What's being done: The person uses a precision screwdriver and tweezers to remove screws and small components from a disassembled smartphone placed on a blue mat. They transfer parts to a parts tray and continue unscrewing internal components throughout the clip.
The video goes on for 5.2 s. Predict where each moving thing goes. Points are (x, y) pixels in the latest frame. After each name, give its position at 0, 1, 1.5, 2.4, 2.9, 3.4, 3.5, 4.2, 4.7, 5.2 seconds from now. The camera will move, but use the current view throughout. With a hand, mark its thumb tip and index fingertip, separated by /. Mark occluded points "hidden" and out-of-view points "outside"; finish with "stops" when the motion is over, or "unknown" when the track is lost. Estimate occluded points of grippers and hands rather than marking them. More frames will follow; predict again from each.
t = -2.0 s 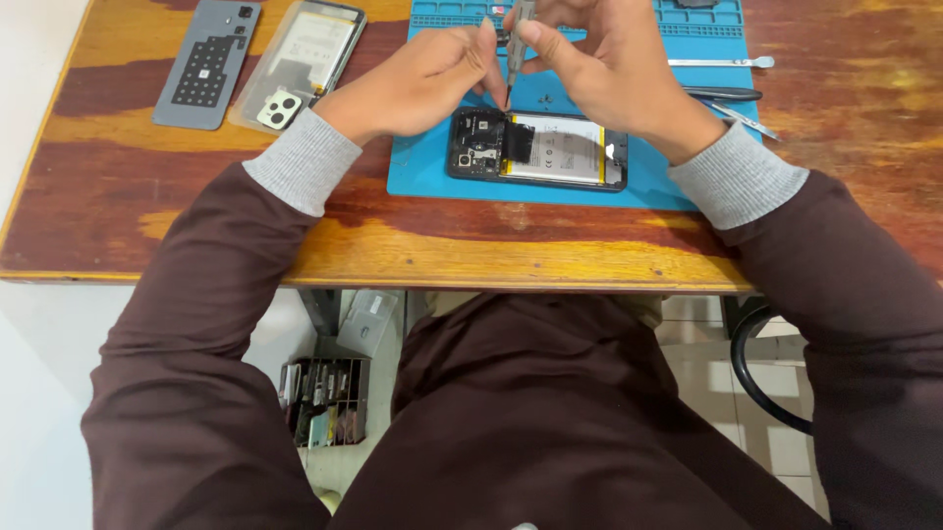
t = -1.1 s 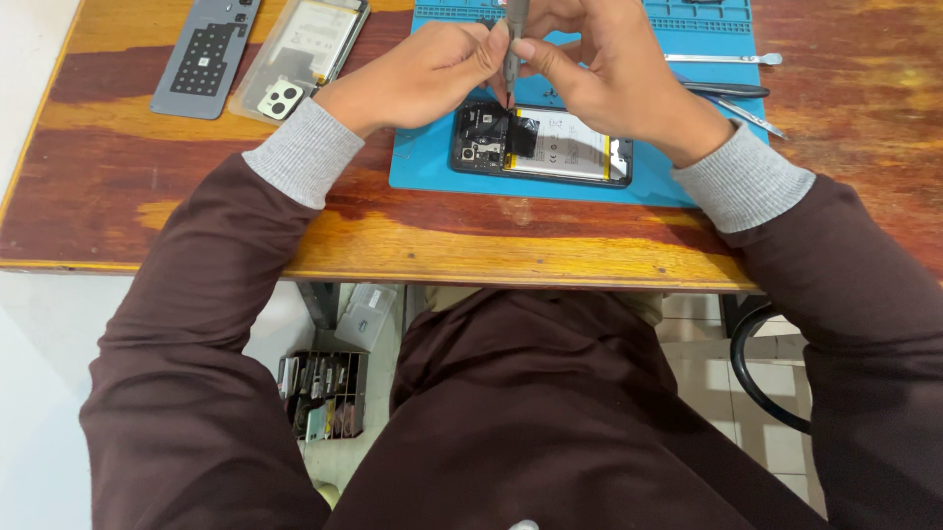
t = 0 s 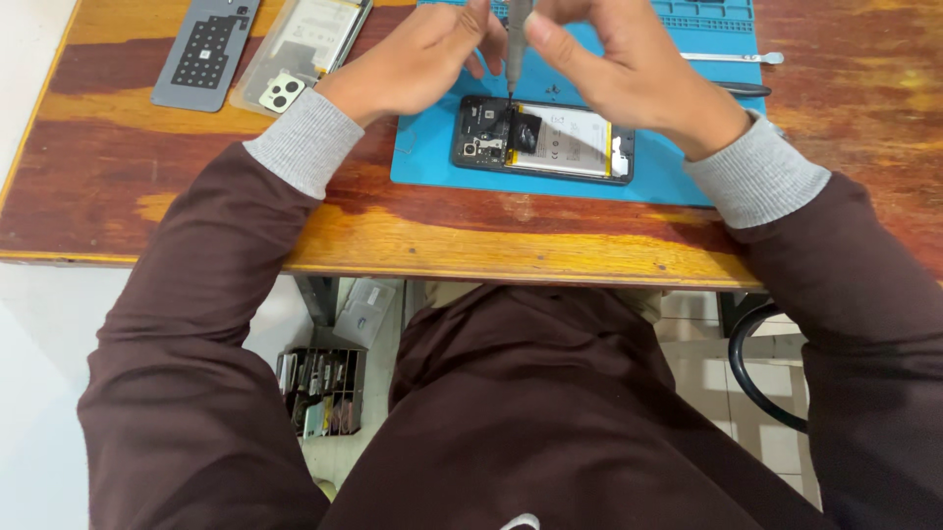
gray precision screwdriver: (517, 25) (527, 28) (529, 24) outside outside (533, 8) (521, 19) (511, 23) (505, 21) (500, 17)
left hand: (487, 8)/(499, 53) (555, 76)/(542, 51) (516, 8)/(508, 22) outside/(522, 26) outside/(525, 29) (499, 13)/(490, 69) (499, 19)/(485, 82) (507, 12)/(494, 83) (491, 7)/(500, 60) (484, 51)/(485, 37)
right hand: (537, 39)/(533, 21) (557, 27)/(547, 41) (534, 43)/(546, 34) outside outside (541, 6)/outside (528, 19)/(531, 7) (516, 31)/(518, 7) (515, 37)/(515, 5) (549, 10)/(517, 26)

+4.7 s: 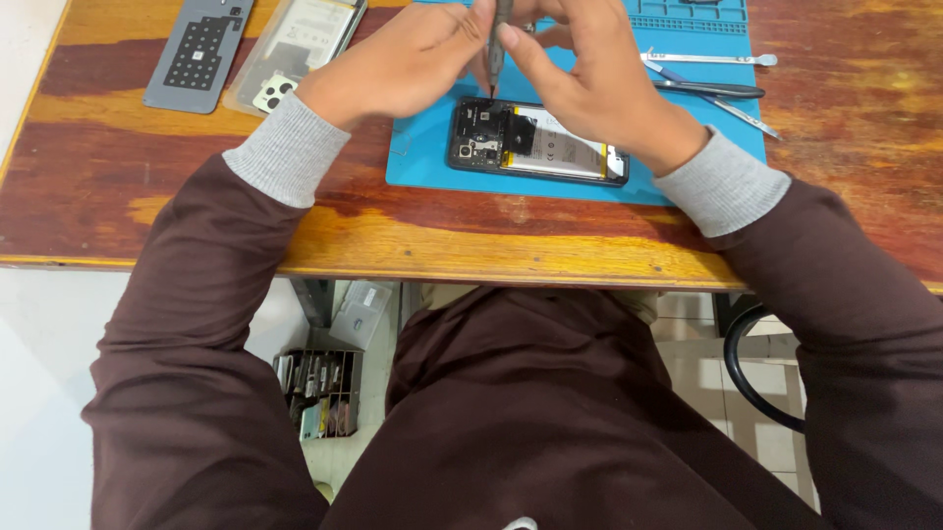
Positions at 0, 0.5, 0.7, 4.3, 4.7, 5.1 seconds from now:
gray precision screwdriver: (501, 24) (496, 20) (494, 23) hidden hidden (644, 27)
left hand: (487, 10)/(497, 63) (481, 54)/(481, 39) (535, 93)/(539, 63) outside/(587, 34) (603, 13)/(612, 52) (622, 35)/(618, 101)
right hand: (512, 40)/(511, 8) (545, 14)/(513, 29) (528, 21)/(520, 38) unknown

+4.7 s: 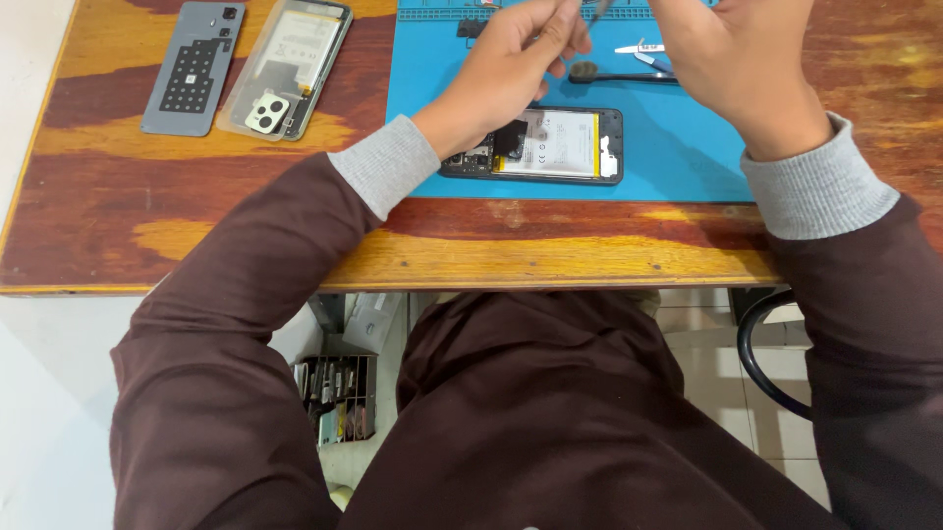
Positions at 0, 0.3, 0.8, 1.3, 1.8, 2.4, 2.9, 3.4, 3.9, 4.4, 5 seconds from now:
left hand: (571, 17)/(584, 53) (590, 37)/(594, 101) (594, 42)/(595, 101) outside/(573, 35) (524, 102)/(520, 89) (524, 108)/(525, 94) (522, 97)/(512, 84) (530, 102)/(527, 88) (534, 98)/(519, 88) (545, 71)/(517, 65) (559, 36)/(547, 45)

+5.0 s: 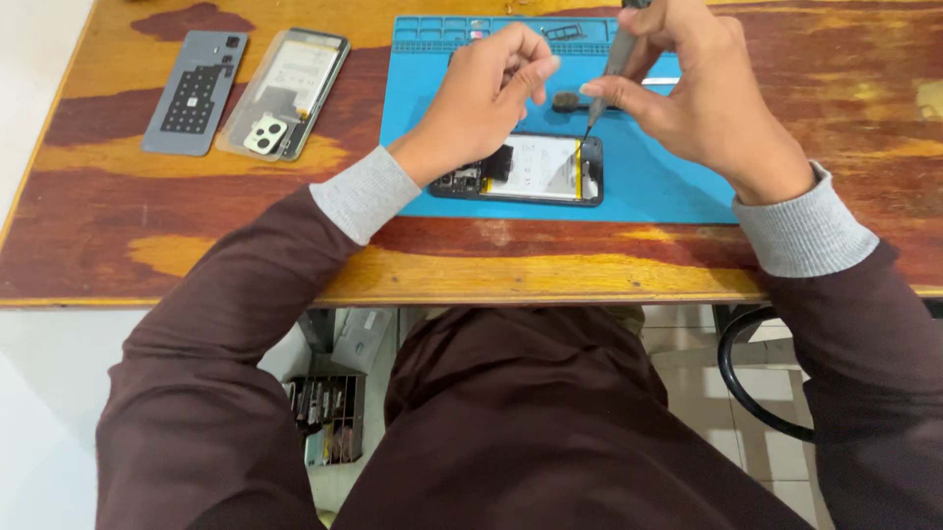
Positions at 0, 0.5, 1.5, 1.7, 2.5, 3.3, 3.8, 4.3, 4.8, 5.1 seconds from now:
gray precision screwdriver: (617, 59) (605, 59) (620, 60) (638, 19) (637, 23) (640, 20) (619, 49) (624, 54) (629, 60) (622, 57)
left hand: (554, 64)/(543, 72) (556, 77)/(554, 82) (570, 100)/(571, 78) (562, 85)/(562, 67) (553, 80)/(555, 56) (562, 91)/(566, 71) (586, 95)/(599, 89) (535, 32)/(560, 23) (501, 99)/(509, 92) (511, 111)/(507, 103)
right hand: (599, 89)/(636, 35) (610, 104)/(623, 40) (607, 67)/(641, 35) (640, 34)/outside (647, 25)/outside (641, 30)/outside (615, 54)/(637, 6) (610, 68)/(636, 14) (626, 67)/(640, 28) (625, 68)/(632, 38)

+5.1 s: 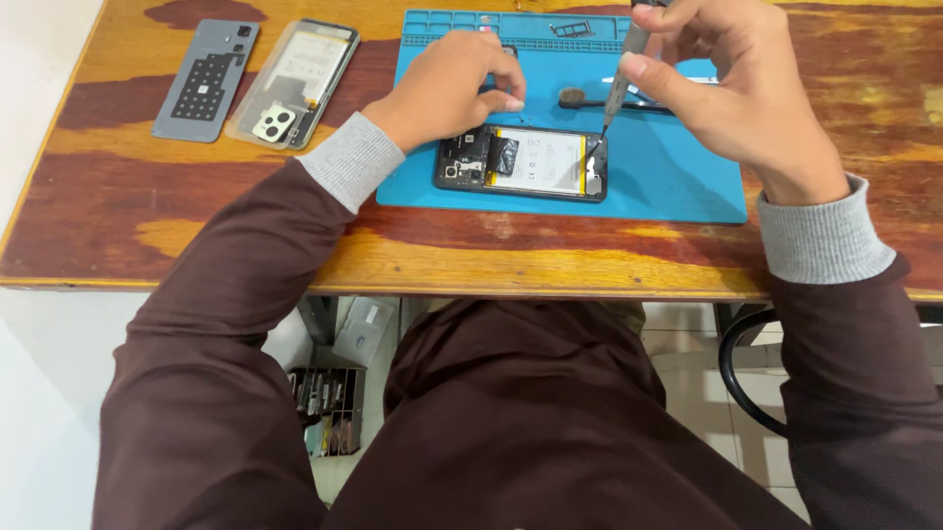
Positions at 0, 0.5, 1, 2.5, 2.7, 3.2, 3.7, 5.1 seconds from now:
gray precision screwdriver: (631, 56) (629, 58) (629, 57) (640, 21) (645, 33) (620, 80) (605, 105) (628, 128)
left hand: (517, 109)/(513, 100) (503, 70)/(501, 67) (561, 71)/(544, 76) (561, 60)/(560, 89) (579, 99)/(583, 116) (604, 137)/(599, 190) (609, 138)/(593, 184) (503, 215)/(537, 115)
right hand: (634, 67)/(642, 37) (626, 72)/(649, 33) (623, 70)/(648, 15) (681, 29)/outside (670, 29)/(700, 6) (616, 94)/(630, 35) (602, 111)/(615, 57) (613, 136)/(654, 110)

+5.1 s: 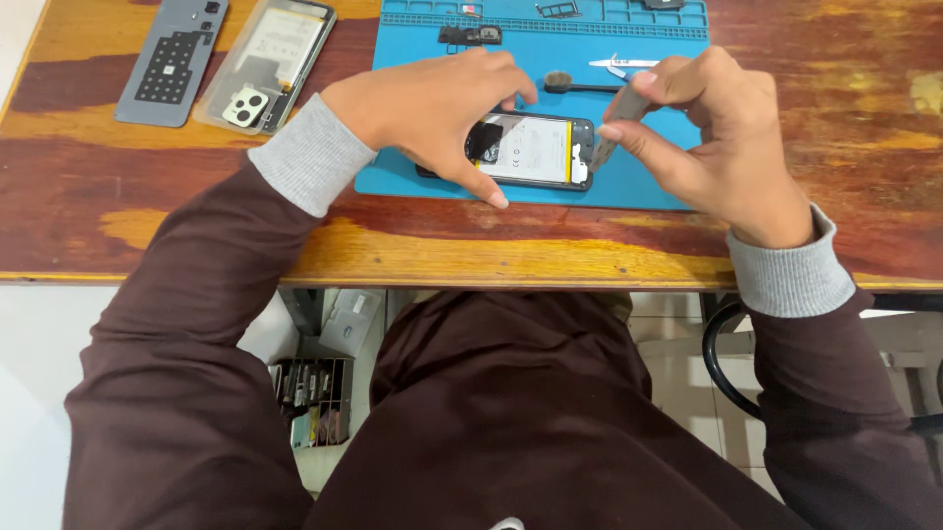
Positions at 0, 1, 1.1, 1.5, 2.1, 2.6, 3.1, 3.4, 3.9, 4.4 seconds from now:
gray precision screwdriver: (625, 112) (627, 109) (629, 110) (624, 110) (693, 71) (691, 78) (679, 83) (675, 84) (674, 71) (681, 56)
left hand: (494, 203)/(529, 99) (507, 103)/(510, 87) (509, 103)/(505, 91) (520, 52)/(502, 52) (570, 62)/(560, 105) (568, 65)/(558, 107) (570, 82)/(563, 115) (573, 83)/(566, 119) (581, 89)/(570, 118) (574, 81)/(586, 119)
right hand: (609, 120)/(652, 93) (635, 154)/(654, 94) (631, 154)/(651, 89) (619, 156)/(645, 93) (667, 82)/(764, 55) (670, 91)/(771, 60) (661, 92)/(759, 58) (657, 95)/(758, 64) (660, 86)/(756, 50) (665, 72)/(770, 18)

